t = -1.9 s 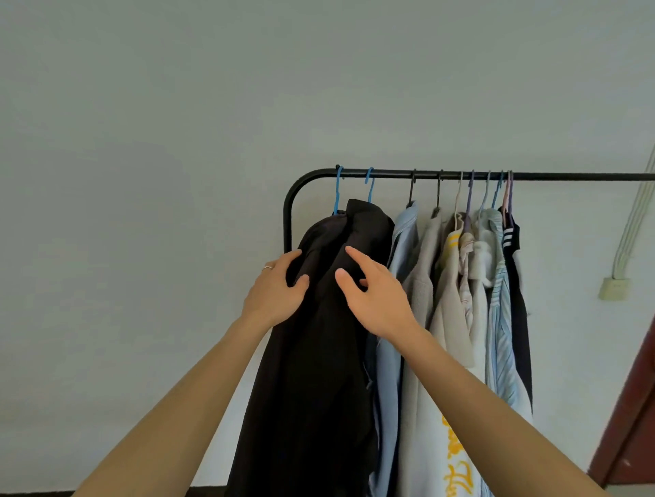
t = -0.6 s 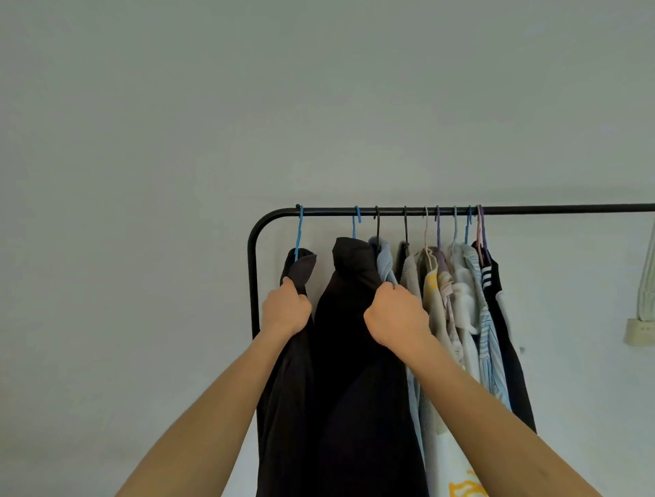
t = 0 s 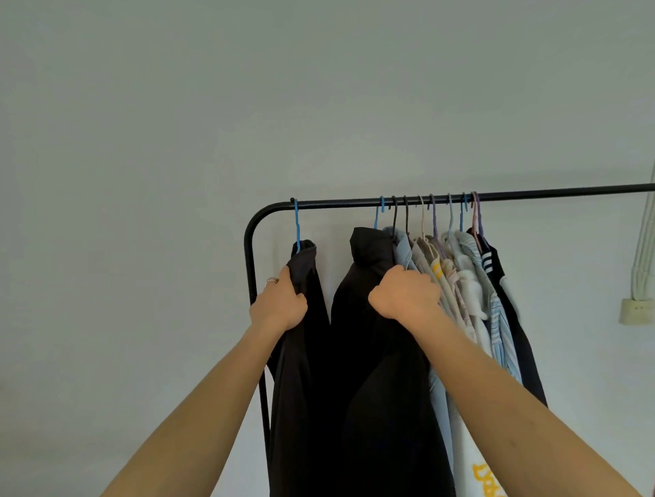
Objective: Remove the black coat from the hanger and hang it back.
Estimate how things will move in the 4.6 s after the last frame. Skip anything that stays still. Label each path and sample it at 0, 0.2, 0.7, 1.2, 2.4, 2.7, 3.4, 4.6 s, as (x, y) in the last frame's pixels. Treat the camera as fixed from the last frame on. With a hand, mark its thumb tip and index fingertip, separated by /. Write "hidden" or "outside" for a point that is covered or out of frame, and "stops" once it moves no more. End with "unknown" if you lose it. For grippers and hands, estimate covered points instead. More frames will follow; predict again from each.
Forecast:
black collared shirt: (299, 374) (297, 370) (307, 370) (323, 366) (271, 384) stops
black coat: (384, 374) (383, 368) (421, 372) (457, 369) (396, 388) (438, 452) outside outside
left hand: (298, 294)/(287, 265) (297, 296)/(286, 257) (299, 295)/(291, 258) (309, 298)/(297, 258) (343, 312)/(329, 269) (368, 348)/(362, 315) outside (355, 496)/(336, 471)
right hand: (383, 287)/(397, 282) (390, 279)/(401, 274) (447, 282)/(448, 282) (494, 280)/(501, 274) (427, 309)/(440, 318) (480, 348)/(497, 366) outside/(517, 469) outside

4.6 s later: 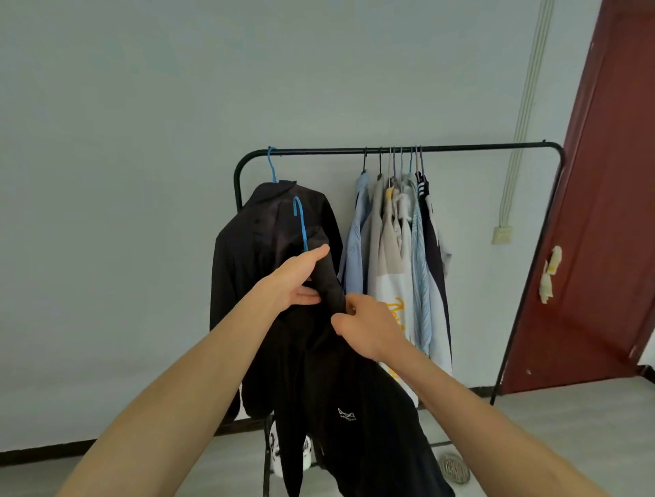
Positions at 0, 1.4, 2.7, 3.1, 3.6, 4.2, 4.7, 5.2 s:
black collared shirt: (251, 266) (263, 259) (303, 266) (291, 262) (273, 267) (279, 269) stops
black coat: (343, 384) (313, 231) (344, 246) (326, 247) (310, 244) (323, 253) (332, 260) (329, 252)
left hand: (330, 248)/(319, 262) (274, 212)/(262, 193) (312, 218)/(305, 205) (285, 216)/(288, 211) (286, 222)/(276, 207) (276, 225)/(270, 202) (273, 224)/(266, 201) (282, 228)/(270, 207)
right hand: (337, 321)/(350, 321) (317, 203)/(323, 199) (353, 217)/(356, 212) (318, 219)/(312, 200) (310, 220)/(309, 200) (331, 222)/(328, 214) (345, 221)/(343, 212) (332, 219)/(329, 214)

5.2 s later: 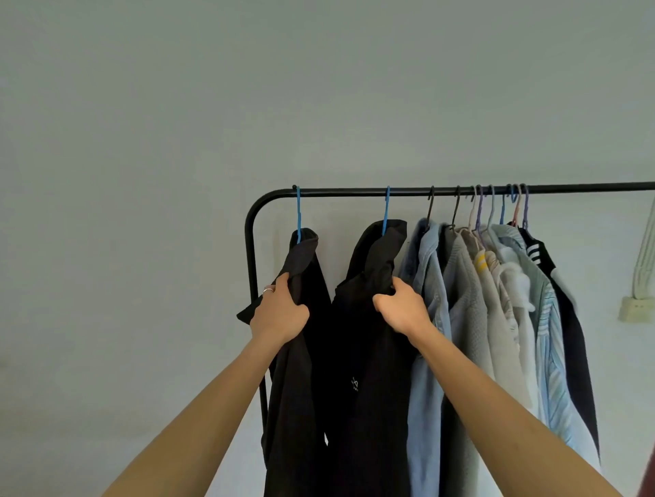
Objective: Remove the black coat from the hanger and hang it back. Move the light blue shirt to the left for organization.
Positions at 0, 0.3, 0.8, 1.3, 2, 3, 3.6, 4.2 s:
black collared shirt: (297, 374) (299, 368) (296, 366) (294, 314) stops
black coat: (370, 364) (372, 354) (367, 350) (360, 353) (360, 353) (385, 333) (344, 341) (354, 342)
light blue denim shirt: (426, 359) (426, 359) (426, 359) (426, 359) (468, 321) (464, 325) (410, 338) (417, 335)
left hand: (299, 309)/(286, 272) (303, 308)/(294, 265) (308, 305)/(295, 266) (351, 272)/(340, 239) (464, 254)/(442, 253) (357, 270)/(342, 243) (336, 283)/(325, 247) (348, 281)/(330, 247)
right hand: (379, 301)/(375, 290) (382, 300)/(375, 279) (373, 302)/(369, 288) (410, 267)/(412, 250) (499, 278)/(497, 265) (428, 280)/(420, 264) (399, 297)/(392, 252) (404, 294)/(396, 252)

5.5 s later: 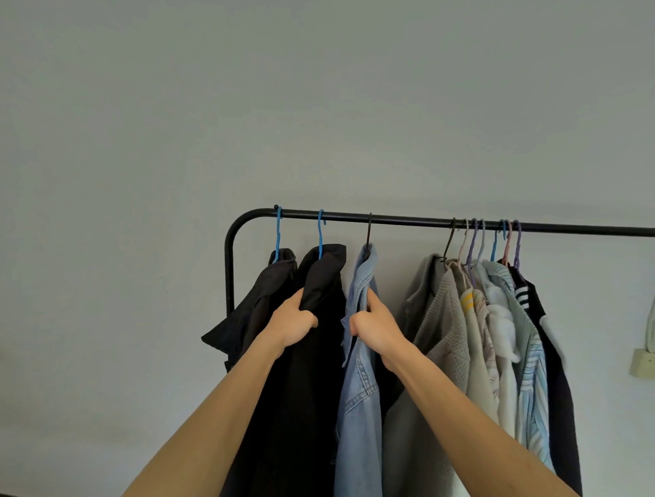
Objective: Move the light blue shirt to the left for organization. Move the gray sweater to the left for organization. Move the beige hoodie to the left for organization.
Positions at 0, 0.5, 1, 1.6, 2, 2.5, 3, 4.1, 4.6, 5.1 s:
black coat: (307, 379) (316, 376) (333, 362) stops
light blue denim shirt: (359, 379) (373, 373) (389, 356) stops
gray sweater: (435, 364) (435, 364) (435, 364) (480, 376) (478, 379) (486, 394) (502, 389) (480, 365) stops
beige hoodie with yellow print: (479, 374) (479, 374) (479, 374) (479, 374) (523, 391) (548, 408) (590, 412) (539, 396) (532, 390) (511, 395)
beige striped shirt: (489, 354) (489, 354) (489, 354) (489, 354) (489, 354) (489, 354) (489, 354) (489, 354) (489, 354) (606, 389)
white hoodie with dark red print: (505, 364) (505, 364) (505, 364) (505, 364) (505, 364) (505, 364) (505, 364) (505, 364) (505, 364) outside
blue striped shirt: (532, 384) (532, 384) (532, 384) (532, 384) (580, 430) (614, 458) outside (563, 418) (563, 418) (613, 431)
black jacket with white stripes: (558, 389) (558, 389) (558, 389) (558, 389) (624, 446) (653, 473) outside (591, 426) (591, 426) (640, 443)
left hand: (314, 323)/(316, 293) (325, 321)/(320, 289) (369, 276)/(352, 242) (459, 302)/(452, 284) (437, 301)/(431, 280) (450, 304)/(439, 279) (454, 304)/(445, 275) (493, 302)/(473, 261) (569, 311)/(557, 307) (529, 308)/(535, 308)
right hand: (354, 333)/(357, 291) (363, 328)/(371, 298) (427, 304)/(430, 282) (472, 317)/(481, 295) (508, 314)/(513, 295) (543, 321)/(549, 300) (588, 327)/(597, 303) (565, 308)/(557, 302) (577, 324)/(579, 299) (590, 330)/(590, 295)

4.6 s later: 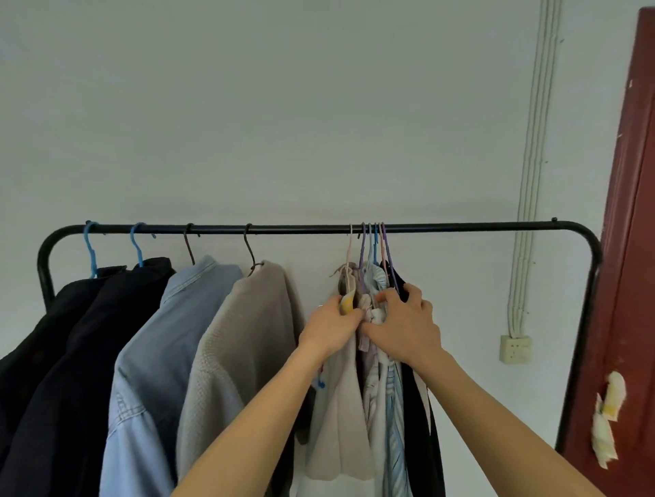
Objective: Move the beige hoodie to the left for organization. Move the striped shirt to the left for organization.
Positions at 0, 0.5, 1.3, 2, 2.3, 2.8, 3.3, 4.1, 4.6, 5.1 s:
gray sweater: (235, 364) (235, 364) (251, 395) (229, 397) (236, 407) (236, 371) stops
beige hoodie with yellow print: (338, 395) (325, 401) (301, 403) (301, 403) (301, 403) (300, 403) (297, 417) (350, 381) stops
beige striped shirt: (368, 379) (385, 387) (382, 385) (367, 383) (366, 390) (376, 387) (375, 401) (384, 398) (399, 370) (403, 387)
white hoodie with dark red print: (380, 410) (419, 415) (423, 430) (390, 427) (391, 434) (417, 426) (416, 438) (426, 438) (426, 438) (438, 376)
blue striped shirt: (395, 410) (429, 424) (437, 428) (405, 428) (405, 431) (431, 430) (433, 443) (455, 409) (455, 409) (491, 403)
black jacket with white stripes: (418, 415) (447, 432) (452, 437) (423, 429) (423, 432) (448, 438) (451, 452) (469, 419) (469, 419) (500, 417)
left hand: (360, 312)/(356, 308) (329, 311)/(332, 311) (260, 295)/(251, 274) (230, 308)/(225, 300) (258, 297)/(240, 282) (307, 303)/(312, 295) (303, 311)/(304, 292) (340, 305)/(323, 270) (410, 291)/(410, 307) (384, 293)/(386, 310)
right hand: (364, 324)/(378, 298) (389, 327)/(395, 292) (407, 325)/(416, 292) (386, 329)/(403, 294) (385, 328)/(402, 293) (398, 329)/(408, 294) (401, 332)/(409, 295) (403, 302)/(402, 297) (417, 308)/(409, 301) (433, 321)/(433, 311)

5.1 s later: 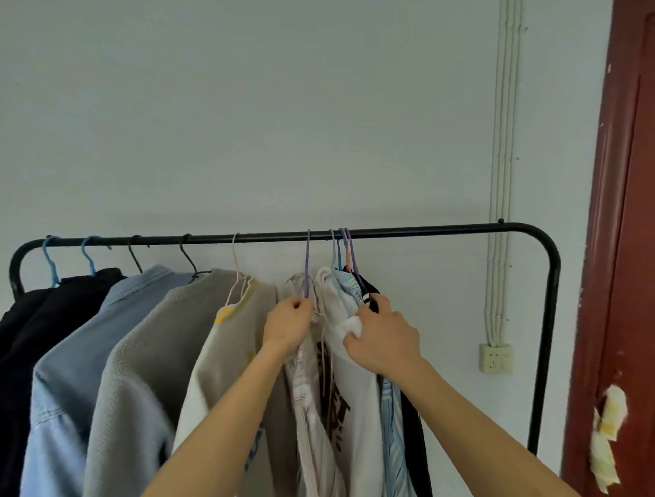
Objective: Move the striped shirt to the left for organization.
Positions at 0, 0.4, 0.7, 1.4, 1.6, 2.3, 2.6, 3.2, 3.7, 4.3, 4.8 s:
beige striped shirt: (309, 400) (298, 405) (301, 407) (295, 417) (299, 419) (287, 376) stops
white hoodie with dark red print: (353, 389) (361, 399) (384, 399) (386, 410) (374, 413) (371, 399) (378, 391) (351, 398) (352, 391) (385, 388) (385, 388)
blue striped shirt: (394, 420) (422, 443) (445, 454) (433, 468) (425, 464) (424, 415) (430, 395) (439, 401) (432, 393) (432, 403) (453, 391)
black jacket with white stripes: (413, 436) (443, 459) (468, 472) (459, 476) (449, 471) (452, 440) (488, 433) (505, 453) (481, 435) (489, 397) (489, 397)
black garment on purple hanger: hidden hidden hidden hidden hidden hidden hidden hidden hidden (508, 438) (528, 397)
left hand: (306, 302)/(307, 319) (296, 296)/(301, 311) (299, 299)/(293, 313) (314, 332)/(307, 307) (313, 328)/(298, 302) (390, 313)/(383, 327) (363, 305)/(372, 313) (336, 303)/(343, 310) (347, 303)/(351, 319) (437, 296)/(412, 277) (425, 295)/(433, 307)
right hand: (348, 332)/(358, 320) (391, 330)/(391, 319) (419, 337)/(418, 320) (409, 336)/(413, 325) (403, 330)/(409, 322) (417, 343)/(398, 312) (447, 330)/(427, 307) (470, 337)/(451, 309) (452, 330)/(437, 309) (468, 316)/(465, 306) (517, 305)/(518, 302)

